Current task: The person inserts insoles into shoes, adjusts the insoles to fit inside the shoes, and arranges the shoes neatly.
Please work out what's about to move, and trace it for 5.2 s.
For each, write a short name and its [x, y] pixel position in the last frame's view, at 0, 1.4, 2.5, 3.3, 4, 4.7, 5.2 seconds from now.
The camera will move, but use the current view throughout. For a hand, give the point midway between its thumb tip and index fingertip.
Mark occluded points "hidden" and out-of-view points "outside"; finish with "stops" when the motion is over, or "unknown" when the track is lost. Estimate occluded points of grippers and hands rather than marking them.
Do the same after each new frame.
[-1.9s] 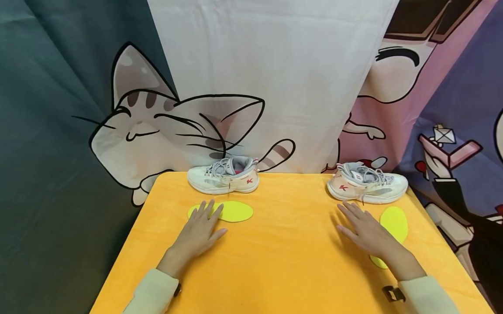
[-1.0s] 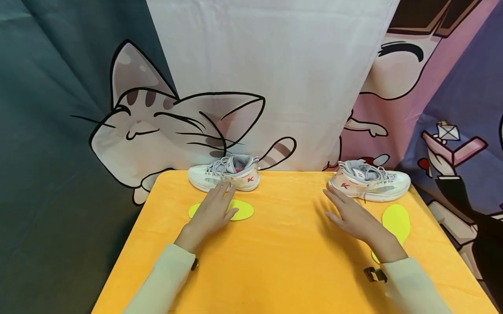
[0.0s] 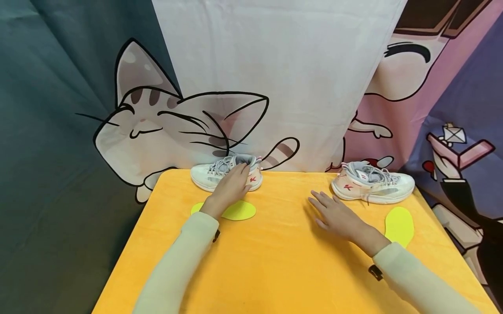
white sneaker: [226, 174] [226, 174] [251, 188] [266, 199] [267, 200] [268, 202] [277, 212]
left hand: [249, 176] [248, 171] [274, 202] [279, 217] [256, 201] [263, 203] [273, 208]
right hand: [312, 210] [307, 204] [297, 189] [287, 191] [280, 192] [284, 200] [292, 216]

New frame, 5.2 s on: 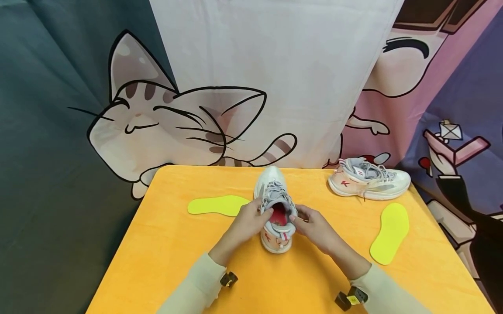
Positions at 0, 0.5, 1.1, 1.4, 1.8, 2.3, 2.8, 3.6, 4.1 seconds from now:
left hand: [270, 205] [273, 209] [271, 208] [276, 209] [279, 214] [279, 199] [275, 187] [274, 192] [271, 204]
right hand: [289, 213] [291, 218] [291, 215] [289, 216] [289, 218] [290, 220] stops

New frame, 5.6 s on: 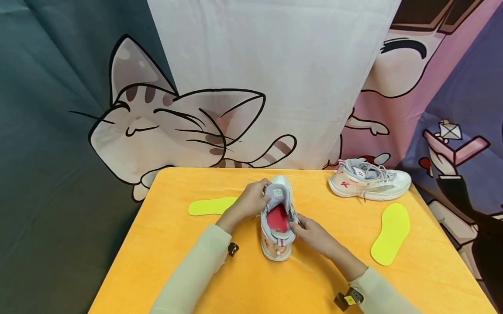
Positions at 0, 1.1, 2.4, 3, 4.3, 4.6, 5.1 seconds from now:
left hand: [272, 193] [290, 196] [279, 196] [250, 197] [214, 205] stops
right hand: [289, 223] [288, 223] [288, 221] [294, 217] [321, 217] [324, 217] [328, 214]

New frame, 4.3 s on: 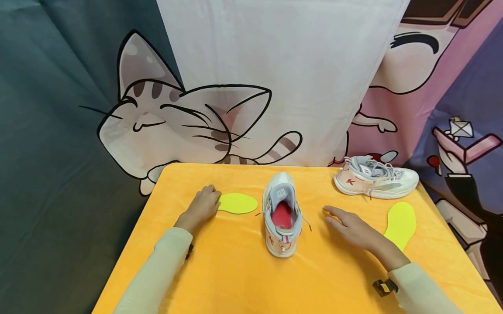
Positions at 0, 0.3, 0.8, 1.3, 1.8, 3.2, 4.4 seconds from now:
yellow insole: [226, 202] [226, 202] [226, 203] [228, 198] [234, 194] [279, 192] [290, 202]
left hand: [219, 201] [219, 200] [216, 200] [214, 199] [221, 198] [264, 205] [270, 170]
right hand: [326, 214] [329, 214] [333, 212] [332, 207] [329, 197] [290, 206] [294, 211]

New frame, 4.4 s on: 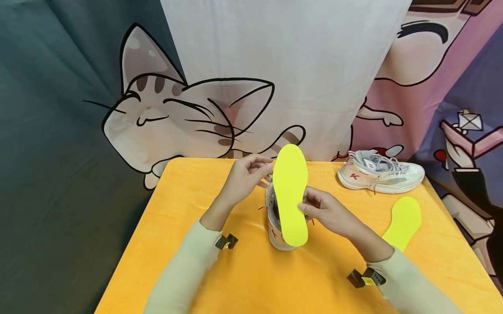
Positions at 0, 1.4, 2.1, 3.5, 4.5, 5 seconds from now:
white sneaker: [275, 215] [275, 215] [275, 215] [284, 209] stops
yellow insole: [291, 195] [298, 184] [310, 182] [332, 185] [338, 188] [326, 195]
left hand: [272, 164] [280, 175] [269, 166] [284, 186] [278, 184] [279, 186]
right hand: [296, 206] [299, 186] [311, 183] [331, 188] [338, 191] [325, 196]

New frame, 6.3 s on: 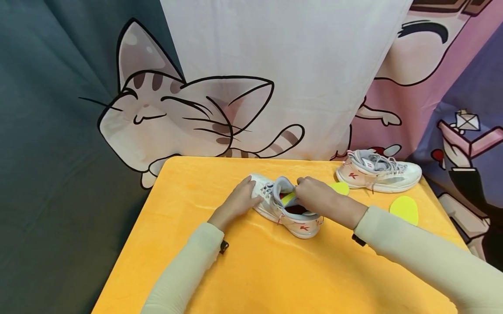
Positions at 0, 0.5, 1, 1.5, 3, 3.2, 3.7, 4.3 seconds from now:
yellow insole: [294, 197] [298, 199] [304, 200] [301, 200] [295, 202] [295, 202] [291, 204] [290, 204]
right hand: [297, 200] [299, 204] [323, 207] [323, 205] [311, 201] [311, 204] [307, 209] [301, 211]

